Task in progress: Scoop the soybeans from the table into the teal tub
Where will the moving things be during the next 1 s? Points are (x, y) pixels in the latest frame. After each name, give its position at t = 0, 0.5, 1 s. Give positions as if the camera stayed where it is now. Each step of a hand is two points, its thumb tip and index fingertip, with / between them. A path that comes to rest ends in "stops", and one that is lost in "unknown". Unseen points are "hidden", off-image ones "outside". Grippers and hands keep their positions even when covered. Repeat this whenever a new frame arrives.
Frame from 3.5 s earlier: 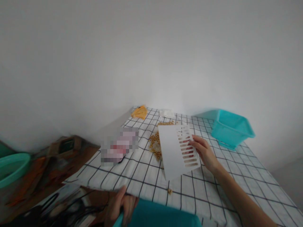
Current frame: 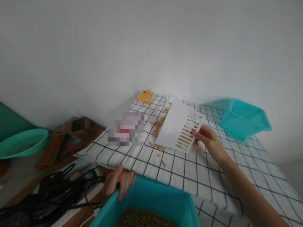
white slotted plastic scraper: (180, 126) (179, 128) (173, 141)
teal tub containing soybeans: (149, 207) (152, 210) (155, 212)
right hand: (191, 132)/(191, 136) (191, 134)/(192, 137) (186, 146)/(186, 147)

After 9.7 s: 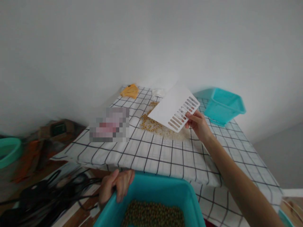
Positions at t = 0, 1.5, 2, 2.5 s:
white slotted plastic scraper: (175, 108) (167, 113) (179, 107) (188, 104)
teal tub containing soybeans: (151, 204) hidden hidden (137, 184)
right hand: (185, 114)/(185, 116) (173, 120)/(175, 125) (183, 114)/(185, 117) (191, 109)/(192, 112)

